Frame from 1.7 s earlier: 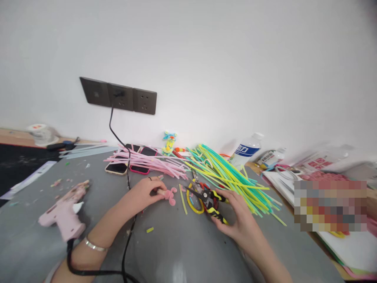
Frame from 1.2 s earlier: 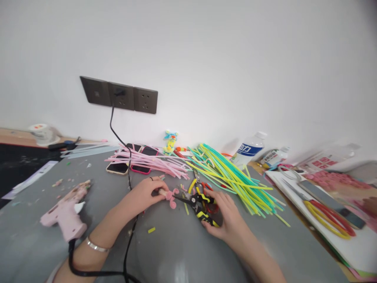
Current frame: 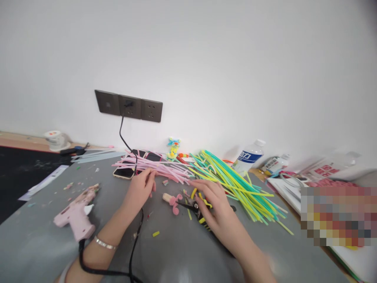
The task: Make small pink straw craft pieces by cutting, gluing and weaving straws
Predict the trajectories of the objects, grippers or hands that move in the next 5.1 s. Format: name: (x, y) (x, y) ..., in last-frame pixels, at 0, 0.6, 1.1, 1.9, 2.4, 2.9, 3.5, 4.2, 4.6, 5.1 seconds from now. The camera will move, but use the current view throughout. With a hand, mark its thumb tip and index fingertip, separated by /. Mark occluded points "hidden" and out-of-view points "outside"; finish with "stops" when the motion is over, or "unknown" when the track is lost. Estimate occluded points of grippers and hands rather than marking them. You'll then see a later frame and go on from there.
pink fuzzy straw (pipe cleaner): hidden hidden (156, 169) (175, 133) (167, 163) (165, 171) (175, 168) (164, 201) (163, 199) (156, 202)
left hand: (155, 174)/(158, 178) (159, 177)/(163, 180) (161, 177)/(163, 183) (161, 177)/(162, 177) (164, 176)/(159, 162) (164, 176)/(166, 173) (149, 165)/(156, 174) (159, 172)/(157, 190) (161, 173)/(156, 193) (161, 172)/(156, 196)

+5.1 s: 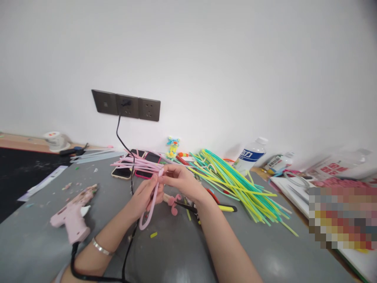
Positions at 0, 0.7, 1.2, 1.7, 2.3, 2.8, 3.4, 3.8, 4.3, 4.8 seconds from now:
pink fuzzy straw (pipe cleaner): (153, 202) (178, 166) (171, 181) (171, 181) (170, 181) (170, 180) (170, 177) (166, 174) (168, 170) (173, 169)
left hand: (158, 172)/(153, 196) (156, 170)/(156, 166) (166, 179)/(165, 179) (166, 180)/(163, 183) (167, 181)/(165, 183) (167, 181)/(165, 183) (164, 176)/(167, 180) (168, 184)/(165, 167) (164, 178)/(166, 170) (164, 179)/(170, 175)
right hand: (157, 180)/(160, 180) (204, 147)/(206, 150) (175, 159)/(177, 162) (175, 160)/(178, 160) (175, 160)/(179, 161) (174, 160)/(179, 161) (175, 159)/(176, 154) (174, 159)/(179, 161) (174, 159)/(178, 161) (181, 157)/(185, 160)

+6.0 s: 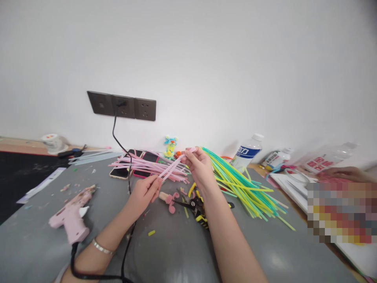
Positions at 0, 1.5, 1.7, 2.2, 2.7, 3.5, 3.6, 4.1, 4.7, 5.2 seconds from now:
pink fuzzy straw (pipe cleaner): (173, 167) (180, 159) (170, 155) (149, 165) (149, 171) (155, 175) (155, 175) (156, 176) (157, 177) (160, 179)
scissors with red and yellow handles: (194, 191) (194, 191) (194, 191) (194, 191) (194, 191) (201, 192) (202, 193) (199, 184) (206, 168) (198, 169)
left hand: (161, 179)/(158, 192) (132, 162)/(141, 178) (157, 170)/(156, 171) (151, 167)/(149, 165) (151, 167)/(151, 165) (158, 172)/(159, 171) (158, 172)/(159, 171) (159, 172)/(160, 171) (160, 173)/(161, 173) (164, 177)/(166, 181)
right hand: (185, 150)/(190, 153) (193, 147)/(197, 149) (184, 151)/(188, 154) (164, 169)/(171, 171) (181, 181)/(185, 183) (203, 189)/(203, 189) (203, 188)/(203, 189) (201, 181)/(199, 177) (203, 157)/(202, 156) (194, 157)/(196, 159)

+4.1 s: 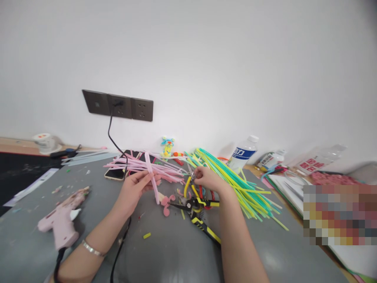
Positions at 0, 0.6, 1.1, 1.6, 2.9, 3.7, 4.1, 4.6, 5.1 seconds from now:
pink fuzzy straw (pipe cleaner): (152, 178) (153, 179) (155, 181) (159, 185) (144, 174) stops
scissors with red and yellow handles: (196, 186) (202, 169) (194, 171) (173, 173) (183, 158) (179, 177) (179, 175) (179, 174) (173, 173)
left hand: (155, 174)/(156, 172) (156, 174)/(157, 174) (159, 178)/(162, 182) (163, 182)/(165, 187) (149, 169)/(151, 168) (151, 171)/(152, 169) stops
right hand: (198, 183)/(196, 179) (199, 159)/(199, 157) (191, 159)/(192, 160) (177, 154)/(175, 164) (193, 149)/(175, 164) (185, 164)/(176, 193) (177, 164)/(181, 189) (175, 169)/(184, 189) (173, 165)/(178, 188)

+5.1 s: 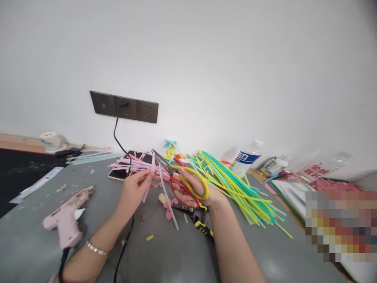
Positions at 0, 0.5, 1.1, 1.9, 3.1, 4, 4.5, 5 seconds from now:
pink fuzzy straw (pipe cleaner): (150, 178) (150, 177) (153, 180) (161, 185) (171, 175) (172, 174) (172, 175) (174, 177)
scissors with red and yellow handles: (178, 175) (177, 175) (207, 167) (209, 178) stops
left hand: (156, 174)/(157, 173) (155, 174)/(156, 173) (159, 174)/(157, 174) (166, 182)/(167, 181) (162, 183)/(165, 180) (159, 177)/(159, 175) (163, 179)/(163, 181) (170, 190)/(164, 190)
right hand: (178, 167)/(182, 191) (174, 167)/(179, 188) (202, 171)/(205, 175) (170, 172)/(165, 175) (183, 158)/(179, 166) (162, 177)/(164, 182) (164, 181)/(166, 182) (169, 188)/(166, 180)

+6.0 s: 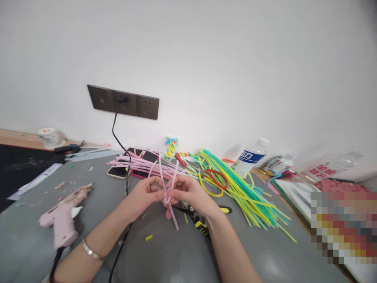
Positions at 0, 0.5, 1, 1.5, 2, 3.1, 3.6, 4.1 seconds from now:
pink fuzzy straw (pipe cleaner): (174, 179) (177, 176) (177, 181) (180, 178) (180, 178) (174, 190) (174, 188) (177, 189)
left hand: (171, 193)/(163, 189) (168, 183)/(163, 189) (169, 189)/(158, 196) (164, 185)/(165, 186) (164, 188)/(166, 189) (162, 178)/(158, 180) (164, 179)/(158, 182) (171, 190)/(165, 191)
right hand: (166, 193)/(167, 188) (166, 182)/(170, 180) (165, 191)/(170, 188) (167, 182)/(171, 184) (166, 183)/(170, 185) (161, 184)/(162, 188) (165, 187)/(164, 188) (168, 194)/(170, 194)

